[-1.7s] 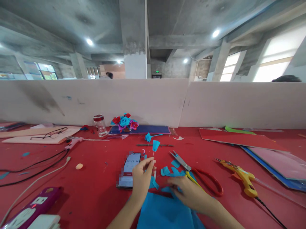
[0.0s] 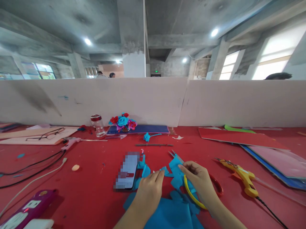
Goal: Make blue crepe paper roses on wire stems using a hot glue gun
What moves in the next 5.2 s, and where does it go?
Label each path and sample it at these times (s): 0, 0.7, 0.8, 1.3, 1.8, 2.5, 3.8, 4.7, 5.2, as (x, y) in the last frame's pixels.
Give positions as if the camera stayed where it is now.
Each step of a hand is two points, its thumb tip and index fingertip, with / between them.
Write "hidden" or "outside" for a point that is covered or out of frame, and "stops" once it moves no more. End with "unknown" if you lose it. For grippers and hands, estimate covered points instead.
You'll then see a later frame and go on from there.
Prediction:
blue crepe paper rose on a bare wire stem: (176, 163) (178, 166) (178, 167) (179, 168) (179, 169) (180, 169) (179, 166) (186, 189) (184, 177)
left hand: (156, 177)/(164, 170) (165, 177)/(171, 177) (166, 177)/(172, 177) (169, 180)/(175, 181) (171, 182)/(175, 184) (170, 182)/(176, 183) (170, 179)/(174, 179) (171, 180)/(180, 182) (172, 179)/(179, 181)
right hand: (179, 164)/(182, 170) (183, 166)/(186, 165) (184, 166)/(188, 164) (184, 168)/(187, 167) (185, 168)/(189, 168) (187, 168)/(188, 170) (186, 179)/(179, 172) (178, 184)/(176, 187) (174, 181)/(174, 188)

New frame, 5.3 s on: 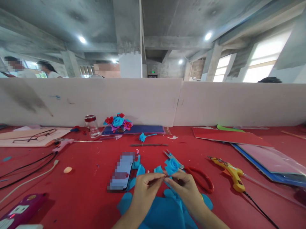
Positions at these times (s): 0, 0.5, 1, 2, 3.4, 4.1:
blue crepe paper rose on a bare wire stem: (172, 167) (168, 162) (170, 163) (171, 165) (170, 163) (170, 163)
left hand: (164, 177)/(168, 177) (161, 174)/(163, 173) (162, 176)/(165, 177) (157, 179)/(163, 176) (157, 177)/(162, 176) (157, 176)/(162, 175)
right hand: (166, 177)/(165, 181) (175, 177)/(169, 173) (175, 176)/(169, 172) (177, 170)/(176, 170) (176, 177)/(168, 169) (180, 176)/(171, 170)

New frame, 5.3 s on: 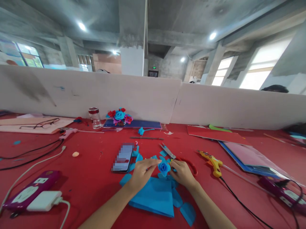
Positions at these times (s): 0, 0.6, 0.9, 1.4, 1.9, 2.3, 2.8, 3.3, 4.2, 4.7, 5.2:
blue crepe paper rose on a bare wire stem: (164, 167) (164, 168) (164, 170) (165, 168) (167, 173) (167, 171) (166, 168) (163, 165) (151, 144) (151, 145) (154, 146)
yellow hot glue gun: (213, 161) (213, 161) (213, 161) (213, 161) (213, 161) (213, 161) (213, 161) (213, 161) (213, 161) (213, 161) (216, 152)
left hand: (156, 163)/(162, 162) (156, 164)/(163, 162) (156, 166)/(163, 164) (156, 166)/(165, 166) (159, 168)/(165, 168) (160, 169)/(166, 169) (161, 168)/(165, 168) (160, 165)/(164, 165) (157, 158)/(157, 158) (157, 158)/(156, 158) (159, 160)/(159, 160)
right hand: (169, 164)/(172, 172) (168, 166)/(170, 173) (168, 167)/(170, 173) (169, 167)/(168, 169) (161, 173)/(156, 158) (162, 169)/(156, 167) (163, 169)/(162, 174) (171, 172)/(167, 168) (169, 170)/(163, 170) (213, 167)/(217, 170) (215, 158)/(214, 158)

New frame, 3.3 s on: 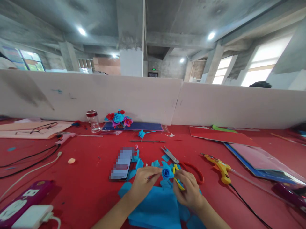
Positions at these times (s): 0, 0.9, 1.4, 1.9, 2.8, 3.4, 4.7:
blue crepe paper rose on a bare wire stem: (166, 173) (152, 149) (152, 149) (156, 151) (158, 155) stops
yellow hot glue gun: (221, 165) (221, 165) (221, 166) (224, 156) (186, 163) (186, 163) (189, 165)
left hand: (162, 173)/(168, 173) (159, 164)/(159, 164) (159, 164)/(158, 164) (161, 166)/(161, 167) (164, 172)/(162, 172) stops
right hand: (175, 180)/(171, 176) (173, 178)/(166, 178) (221, 172)/(225, 175) (223, 162)/(222, 162) (177, 167)/(181, 174) (176, 167)/(183, 176) (180, 170)/(183, 173)

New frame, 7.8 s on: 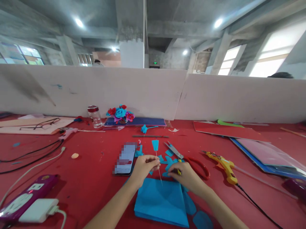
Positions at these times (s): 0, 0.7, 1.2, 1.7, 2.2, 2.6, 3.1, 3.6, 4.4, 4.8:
blue crepe paper rose on a bare wire stem: (155, 145) (158, 147) (161, 148) (162, 149) (163, 150) (163, 151) stops
blue crepe paper petal: (166, 174) (171, 165) (173, 153) (169, 151) (169, 151) (168, 151) stops
left hand: (161, 160)/(160, 160) (164, 163)/(162, 162) (168, 165)/(165, 165) (168, 166)/(166, 167) (168, 168)/(166, 167) (169, 169)/(167, 167) (170, 169)/(167, 168) (171, 170)/(167, 169) stops
right hand: (169, 172)/(167, 176) (175, 162)/(173, 166) (175, 154)/(176, 158) (170, 152)/(174, 158) (170, 153)/(172, 160) (169, 153)/(171, 159) (173, 151)/(171, 147) (168, 153)/(166, 151) (170, 156)/(167, 157) (170, 157)/(169, 159)

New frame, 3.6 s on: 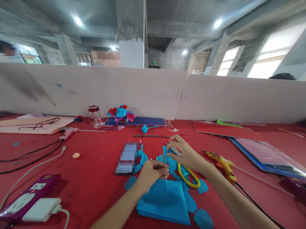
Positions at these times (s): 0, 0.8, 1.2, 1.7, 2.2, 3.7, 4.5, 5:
blue crepe paper rose on a bare wire stem: (166, 151) (167, 152) (167, 152) (167, 152) (166, 152) (166, 149) (160, 146) (159, 147)
blue crepe paper petal: (168, 152) (168, 152) (168, 152) (168, 152) (167, 152) (168, 149) (161, 146) (161, 147)
left hand: (173, 169)/(169, 169) (172, 169)/(170, 169) (172, 170)/(169, 170) (173, 169)/(170, 169) (173, 169)/(170, 169) (172, 167)/(170, 167) (165, 159)/(164, 159) (155, 152)/(152, 145)
right hand: (169, 153)/(168, 151) (171, 155)/(168, 157) (171, 157)/(170, 158) (173, 158)/(171, 159) (170, 154)/(170, 156) (177, 139)/(179, 142) (169, 170)/(169, 179) (170, 168)/(171, 175)

